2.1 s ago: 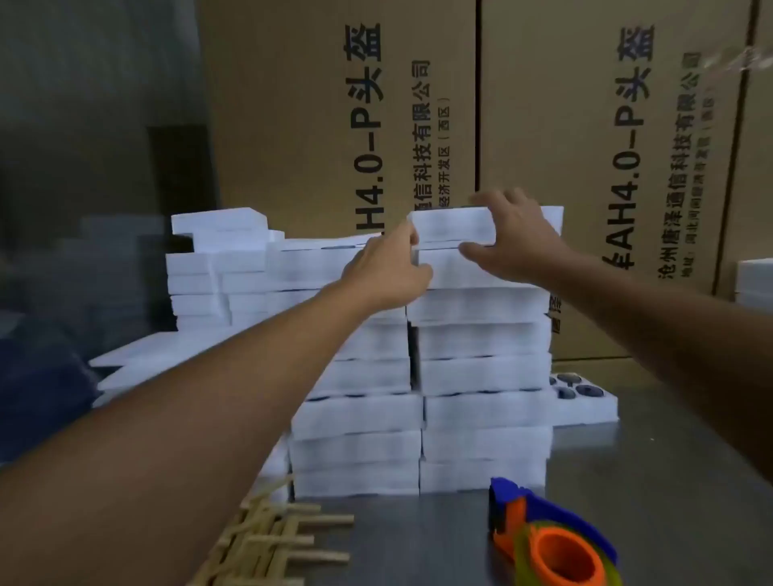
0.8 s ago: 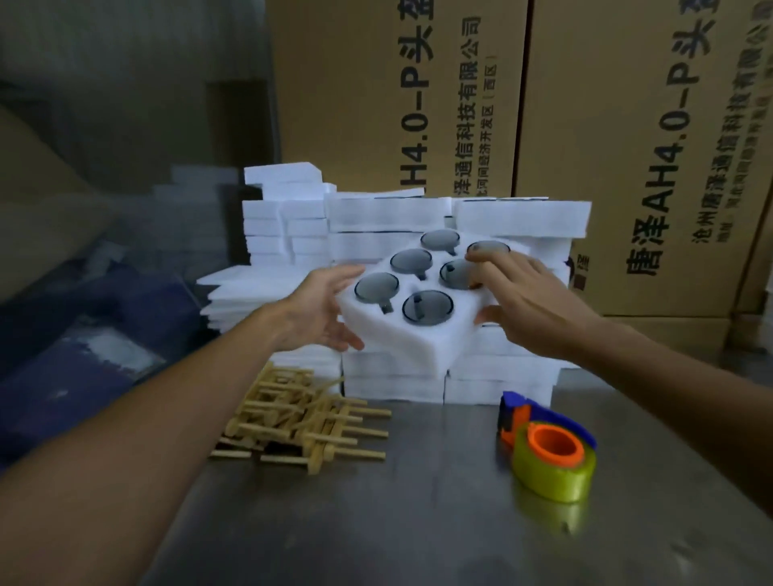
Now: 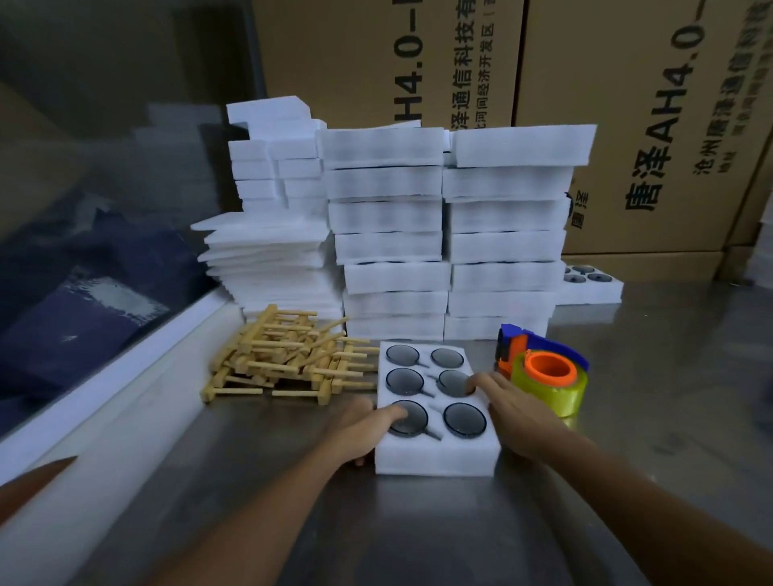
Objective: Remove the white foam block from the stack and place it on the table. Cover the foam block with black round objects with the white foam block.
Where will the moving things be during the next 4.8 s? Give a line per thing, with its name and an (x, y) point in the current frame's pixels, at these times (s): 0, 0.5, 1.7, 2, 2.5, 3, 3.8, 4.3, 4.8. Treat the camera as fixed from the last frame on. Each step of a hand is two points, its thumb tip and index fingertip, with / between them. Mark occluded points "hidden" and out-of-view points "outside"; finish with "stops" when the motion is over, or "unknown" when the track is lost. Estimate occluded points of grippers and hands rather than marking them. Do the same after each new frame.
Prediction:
white foam tray with six dark cups: (435, 408) (435, 396) (435, 430) stops
thin white foam sheet: (260, 221) (260, 221) (260, 221) (258, 225) (263, 224) (302, 222) (428, 364) (434, 373) (430, 373)
left hand: (406, 408)/(380, 434) (405, 397)/(388, 408) (302, 220)/(305, 229) (295, 218)/(272, 208) (278, 221)/(275, 221) (289, 257)/(293, 256) (400, 409)/(403, 394) (401, 370)/(397, 345) (398, 369)/(396, 351)
right hand: (481, 409)/(467, 386) (464, 381)/(466, 361) (460, 361)/(467, 369) (457, 359)/(468, 367) (458, 357)/(470, 368) (459, 355)/(467, 367) (463, 368)/(472, 351) (463, 375)/(475, 368) (423, 367)/(443, 355)

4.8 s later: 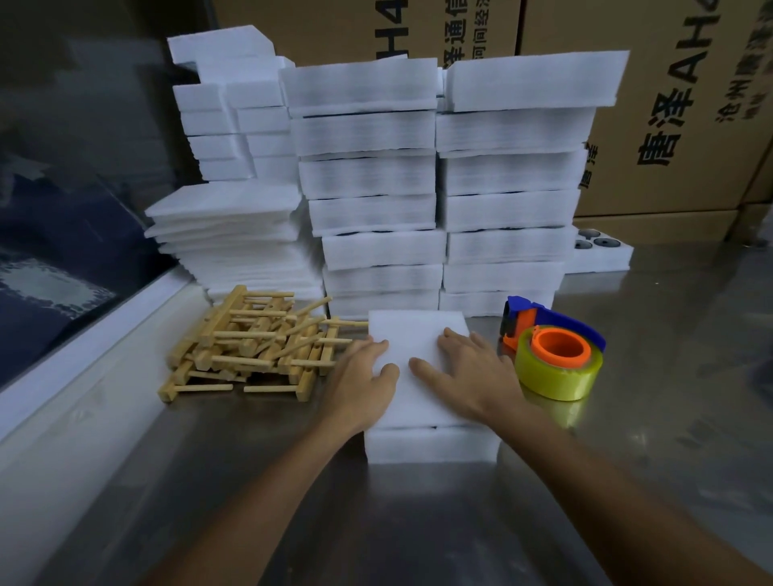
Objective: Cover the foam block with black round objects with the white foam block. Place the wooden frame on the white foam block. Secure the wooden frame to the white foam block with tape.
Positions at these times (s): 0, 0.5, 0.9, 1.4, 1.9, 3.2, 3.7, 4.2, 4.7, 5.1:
three-pronged wooden frame: (294, 326) (294, 326) (282, 303) (382, 287) (415, 339) (416, 350) stops
blue and orange tape dispenser: (553, 349) (553, 349) (553, 349) (553, 349) (553, 349) (553, 349) (553, 349) (552, 348) (545, 334) (516, 314)
left hand: (387, 360)/(385, 337) (308, 341)/(303, 314) (280, 305)/(288, 316) (370, 296)/(375, 305) (437, 363)/(443, 357) (381, 321)/(378, 307) (408, 349)/(405, 330) (408, 349)/(405, 331) (407, 346)/(403, 328) (418, 281)/(423, 298)
right hand: (416, 358)/(438, 340) (413, 353)/(440, 346) (413, 352)/(439, 346) (413, 350)/(448, 315) (469, 341)/(454, 326) (449, 351)/(436, 342) (470, 334)/(452, 329) (550, 338)/(571, 329) (548, 328)/(564, 316) (518, 301)/(527, 287)

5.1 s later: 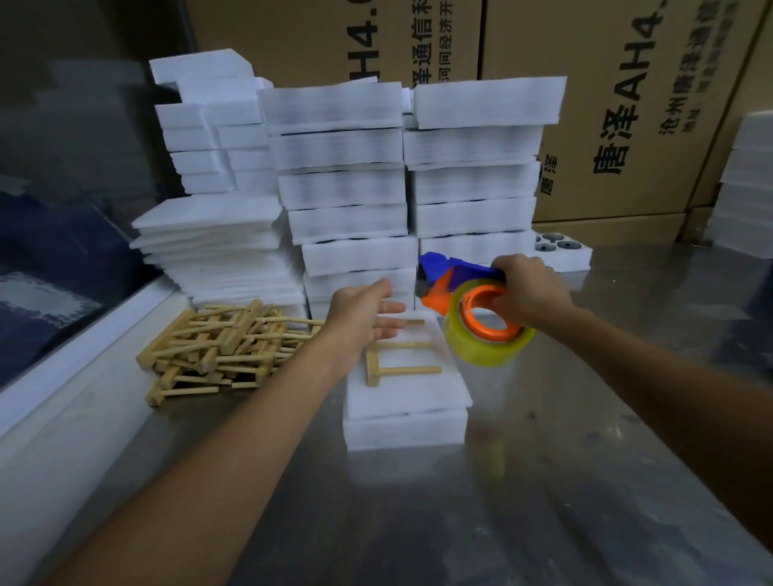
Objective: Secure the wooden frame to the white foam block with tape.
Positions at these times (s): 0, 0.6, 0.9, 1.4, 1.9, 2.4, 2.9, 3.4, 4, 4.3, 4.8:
white foam tray with six dark cups: (406, 423) (406, 423) (406, 423) (406, 423) (406, 423) (406, 423) (406, 423) (406, 423) (415, 410) (400, 417) (343, 390)
thin white foam sheet: (403, 365) (403, 365) (403, 365) (403, 365) (403, 365) (403, 365) (403, 365) (403, 365) (418, 357) (400, 355) (345, 333)
three-pronged wooden frame: (391, 348) (391, 348) (391, 348) (391, 348) (391, 348) (391, 348) (391, 348) (391, 348) (408, 338) (386, 339) (331, 315)
blue and orange tape dispenser: (478, 309) (444, 304) (432, 300) (422, 287) (459, 318) (459, 330) (461, 334) (460, 336) (476, 342) (461, 330) (497, 318)
left hand: (388, 281)/(395, 297) (378, 288)/(391, 293) (371, 311)/(376, 307) (336, 294)/(341, 290) (300, 350)/(306, 347) (313, 335)/(310, 351) (337, 357)/(327, 378) (328, 370)/(332, 383) (416, 338)/(412, 351) (389, 348)/(395, 356) (321, 323)/(335, 333)
right hand: (480, 298)/(488, 285) (474, 287)/(456, 260) (462, 286)/(448, 265) (450, 279)/(426, 242) (485, 310)/(454, 280) (486, 326)/(452, 302) (487, 330)/(456, 303) (484, 333)/(457, 304) (500, 350)/(487, 323) (488, 325)/(469, 305) (519, 328)/(507, 297)

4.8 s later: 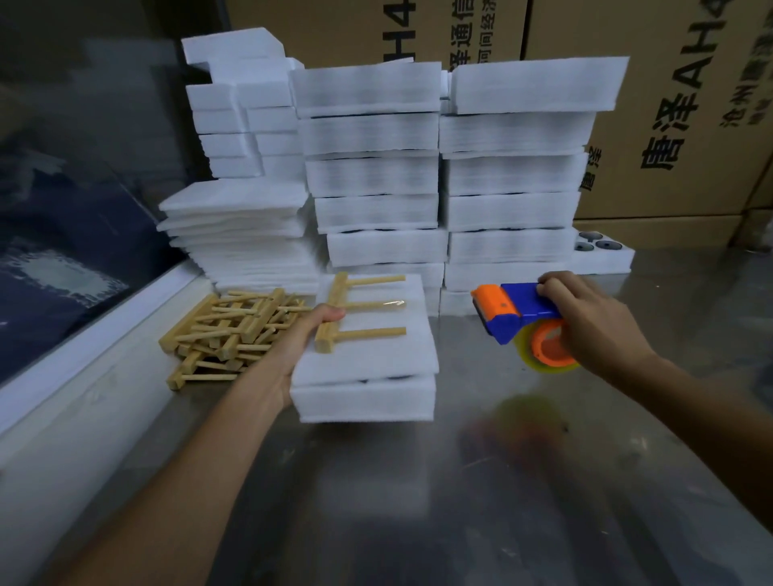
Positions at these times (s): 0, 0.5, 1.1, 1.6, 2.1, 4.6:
white foam tray with six dark cups: (365, 389) (394, 410) (394, 403) (388, 405) (383, 418) (399, 458)
thin white foam sheet: (368, 329) (390, 346) (389, 333) (384, 341) (379, 355) (400, 378)
three-pronged wooden frame: (355, 309) (373, 328) (369, 315) (363, 323) (360, 336) (383, 352)
blue and orange tape dispenser: (533, 323) (505, 347) (524, 347) (519, 362) (522, 361) (527, 361)
left hand: (345, 317)/(358, 329) (366, 340)/(385, 346) (359, 331)/(381, 333) (359, 337)/(377, 338) (355, 348)/(375, 354) (330, 339)/(354, 363)
right hand: (556, 335)/(545, 300) (536, 341)/(504, 324) (539, 329)/(514, 310) (520, 346)/(527, 336) (521, 352)/(530, 338) (433, 325)/(403, 355)

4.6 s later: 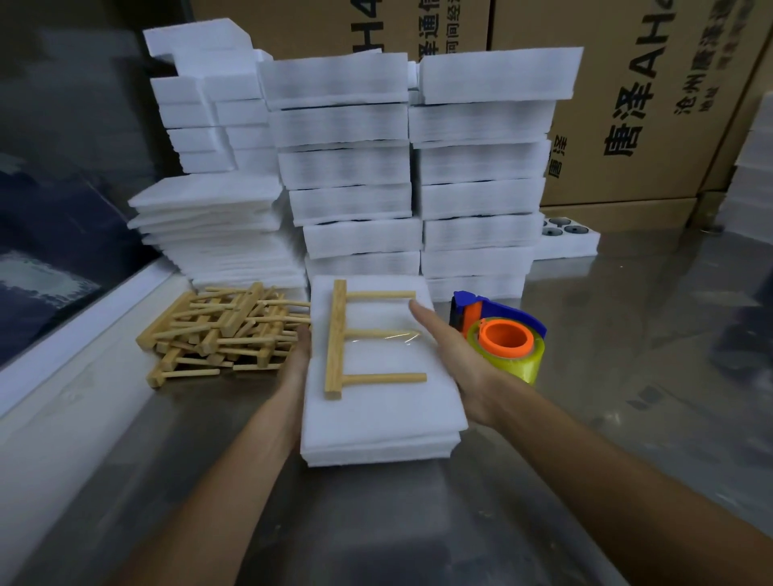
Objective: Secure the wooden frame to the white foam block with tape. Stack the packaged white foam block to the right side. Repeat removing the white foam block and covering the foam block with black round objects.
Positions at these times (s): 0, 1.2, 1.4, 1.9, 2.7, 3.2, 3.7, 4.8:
white foam tray with six dark cups: (380, 435) (609, 298) (617, 297) (590, 270) (585, 265) (581, 258) (570, 265) (570, 265)
thin white foam sheet: (379, 360) (637, 254) (634, 256) (599, 232) (589, 226) (582, 223) (558, 242) (558, 242)
three-pronged wooden frame: (361, 336) (625, 260) (620, 264) (582, 244) (576, 241) (574, 236) (563, 238) (563, 238)
left hand: (310, 327)/(334, 349) (410, 344)/(400, 353) (412, 334)/(400, 349) (402, 320)/(386, 338) (402, 318)/(388, 338) (401, 321)/(388, 339) (401, 320)/(389, 337) (359, 366)/(351, 365)
right hand: (407, 307)/(381, 337) (677, 289)/(629, 281) (660, 282)/(636, 294) (611, 256)/(607, 282) (548, 290)/(581, 287) (552, 286)/(582, 278) (539, 298)/(544, 290) (424, 129)/(422, 112)

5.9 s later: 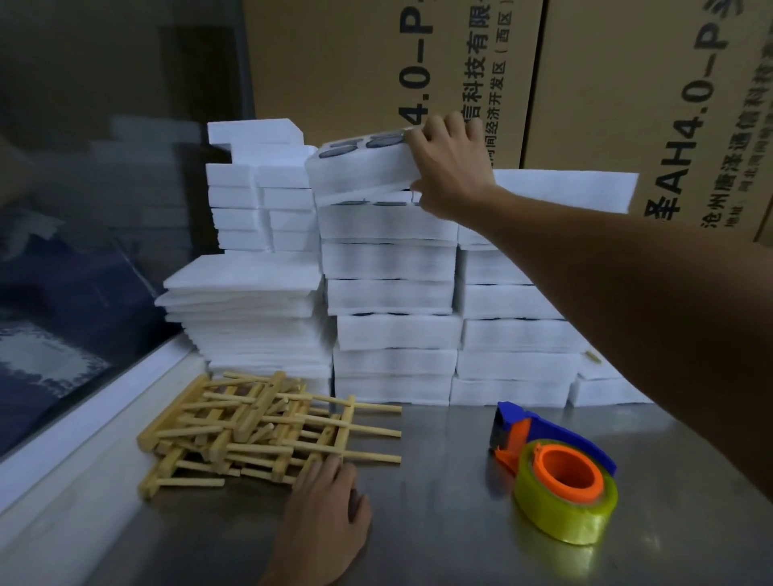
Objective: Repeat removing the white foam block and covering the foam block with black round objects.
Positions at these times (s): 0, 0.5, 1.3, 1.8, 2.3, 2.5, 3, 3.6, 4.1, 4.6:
white foam tray with six dark cups: (372, 167) (388, 307) (448, 524) (461, 542) (454, 538) stops
thin white foam sheet: (244, 272) (244, 272) (244, 272) (244, 272) (244, 272) (244, 272) (244, 272) (237, 272) (239, 282) (225, 293)
three-pronged wooden frame: (354, 430) (354, 430) (354, 430) (359, 432) (354, 420) (345, 415) (345, 421) (345, 429) stops
left hand: (366, 492)/(353, 495) (360, 494)/(355, 496) (375, 521)/(378, 485) (372, 501)/(380, 465) (368, 452)/(368, 466) (360, 439)/(365, 452) (353, 420)/(352, 420) (313, 294)/(304, 273) (297, 286)/(289, 278) (264, 302)/(273, 296)
right hand: (416, 186)/(420, 138) (478, 326)/(473, 269) (499, 484)/(465, 452) (453, 470)/(452, 441) (407, 509)/(434, 450) (407, 506)/(433, 449) (403, 503)/(433, 459) (415, 478)/(430, 459) stops

